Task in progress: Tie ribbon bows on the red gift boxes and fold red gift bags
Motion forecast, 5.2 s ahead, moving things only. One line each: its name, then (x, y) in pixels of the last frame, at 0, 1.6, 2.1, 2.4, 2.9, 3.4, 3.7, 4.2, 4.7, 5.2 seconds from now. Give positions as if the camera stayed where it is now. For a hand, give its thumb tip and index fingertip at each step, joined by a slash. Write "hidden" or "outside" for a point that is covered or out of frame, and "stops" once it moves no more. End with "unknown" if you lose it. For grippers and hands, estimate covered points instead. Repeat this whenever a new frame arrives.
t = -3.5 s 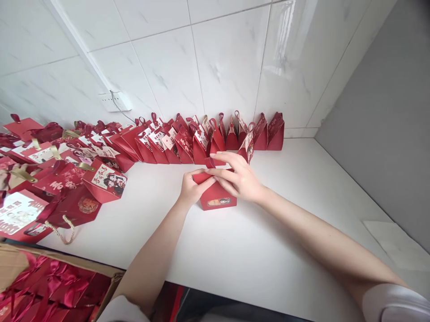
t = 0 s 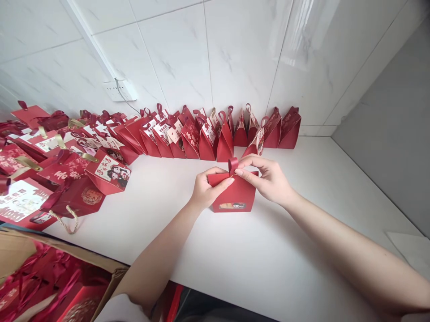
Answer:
red triangular gift bag with ribbon loop: (233, 192) (226, 170) (218, 162) (214, 170) (217, 171) (230, 171) (228, 172) (212, 163) (211, 166) (195, 163)
left hand: (233, 179)/(229, 180) (210, 163)/(220, 163) (202, 161)/(213, 161) unknown
right hand: (239, 170)/(237, 173) (240, 172)/(235, 163) (236, 182)/(239, 157) (228, 193)/(224, 170) (234, 184)/(225, 171) (244, 168)/(241, 153) (244, 169)/(240, 151) (234, 174)/(217, 176) (224, 192)/(246, 157) (227, 190)/(236, 164)

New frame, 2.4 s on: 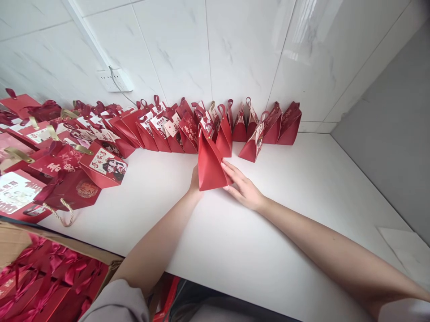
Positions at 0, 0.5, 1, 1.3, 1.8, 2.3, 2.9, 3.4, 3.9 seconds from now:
red triangular gift bag with ribbon loop: (212, 165) (214, 166) (227, 166) (226, 167) (210, 158) (208, 160) (192, 157) (216, 175) (207, 193)
right hand: (225, 188)/(222, 165) (231, 179)/(223, 166) (241, 163)/(239, 148) (241, 164)/(238, 146) (232, 170)/(214, 171) (221, 187)/(243, 152) (224, 185)/(234, 159) (234, 178)/(232, 164) (213, 215)/(207, 192)

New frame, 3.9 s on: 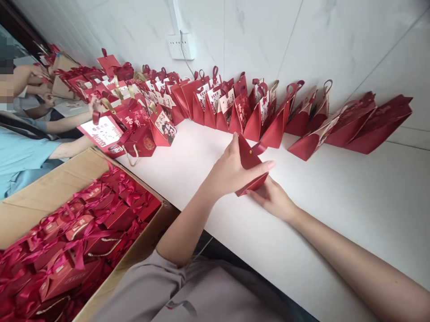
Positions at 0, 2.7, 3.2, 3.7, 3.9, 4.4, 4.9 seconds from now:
red triangular gift bag with ribbon loop: (251, 168) (235, 176) (251, 171) (283, 148) (289, 146) (298, 143) (298, 143)
red gift box with satin bow and bead handles: (140, 140) (140, 140) (158, 151) (176, 163) (212, 168) (237, 180) (234, 195)
left hand: (261, 160)/(251, 143) (145, 215)/(129, 232) unknown
right hand: (248, 191)/(248, 169) (244, 201)/(257, 162) (249, 191)/(271, 154) (276, 167)/(300, 140) (289, 162)/(314, 139) (261, 185)/(264, 161) (260, 196)/(259, 187)

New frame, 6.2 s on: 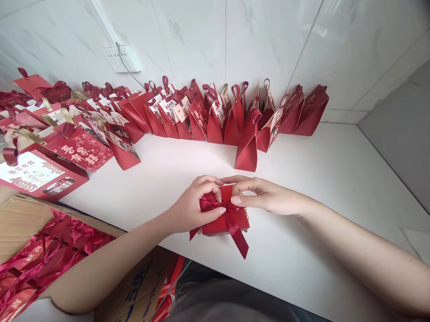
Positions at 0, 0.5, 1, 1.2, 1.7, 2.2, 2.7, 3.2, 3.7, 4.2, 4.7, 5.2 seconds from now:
red gift box with satin bow and bead handles: (224, 212) (224, 212) (221, 213) (221, 213) (227, 216) (228, 215) (227, 210) (225, 201) (214, 203) (217, 185) (222, 188) (219, 183)
left hand: (222, 209)/(221, 203) (213, 207)/(211, 204) (221, 199)/(197, 205) (223, 204)/(197, 206) (230, 212)/(201, 211) (221, 205)/(205, 214) (221, 196)/(222, 211) (213, 178)/(222, 187) (220, 198)/(203, 195) (220, 175)/(208, 177) (227, 160)/(232, 159) (205, 199)/(218, 155)
right hand: (232, 204)/(239, 213) (235, 204)/(246, 214) (230, 207)/(241, 215) (230, 194)/(234, 214) (231, 190)/(248, 211) (233, 182)/(245, 205) (209, 273)/(197, 257) (208, 252)/(196, 234) (220, 238)/(203, 241) (220, 235)/(210, 223) (249, 168)/(242, 162) (227, 207)/(236, 157)

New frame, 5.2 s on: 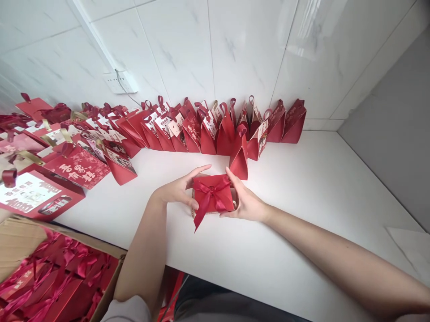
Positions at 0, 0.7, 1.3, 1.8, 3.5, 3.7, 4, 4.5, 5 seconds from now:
red triangular gift bag with ribbon loop: (239, 157) (239, 157) (239, 157) (239, 157) (286, 144) (283, 140) (288, 138) stops
red gift box with satin bow and bead handles: (213, 194) (216, 188) (225, 179) (206, 169) (205, 160) (211, 164) (220, 164) (216, 161) (220, 164)
left hand: (200, 210)/(211, 167) (205, 176)/(214, 166) (205, 214)/(212, 159) (189, 164)/(202, 160) (189, 158)/(196, 151) (200, 162)/(198, 159) (217, 174)/(202, 157) (218, 181)/(198, 155) (221, 187)/(201, 157)
right hand: (222, 217)/(228, 168) (222, 206)/(235, 166) (224, 205)/(245, 158) (230, 185)/(227, 166) (282, 140)/(296, 126) (274, 142)/(283, 132) (242, 166)/(241, 167) (241, 172)/(236, 186) (235, 185)/(224, 183)

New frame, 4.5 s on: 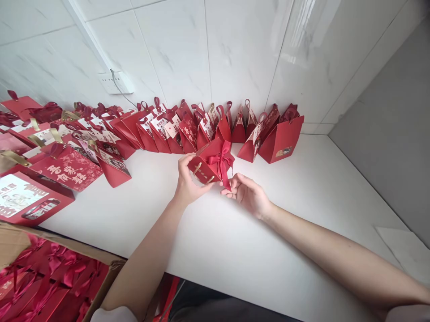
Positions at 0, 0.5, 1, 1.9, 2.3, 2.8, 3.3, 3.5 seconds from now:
red gift box with satin bow and bead handles: (212, 163) (217, 166) (224, 170) (209, 166) (207, 167) (207, 168) (216, 172) (224, 183)
left hand: (215, 183)/(195, 157) (218, 189)/(198, 159) (222, 194)/(205, 163) (197, 172)/(192, 155) (201, 175)/(189, 153) (203, 183)/(189, 153) (208, 194)/(198, 159) (211, 202)/(211, 170)
right hand: (237, 174)/(232, 188) (231, 187)/(221, 185) (228, 189)/(218, 188) (238, 173)/(235, 186) (234, 175)/(228, 184) (254, 155)/(255, 170) (242, 163)/(240, 172) (248, 156)/(242, 168)

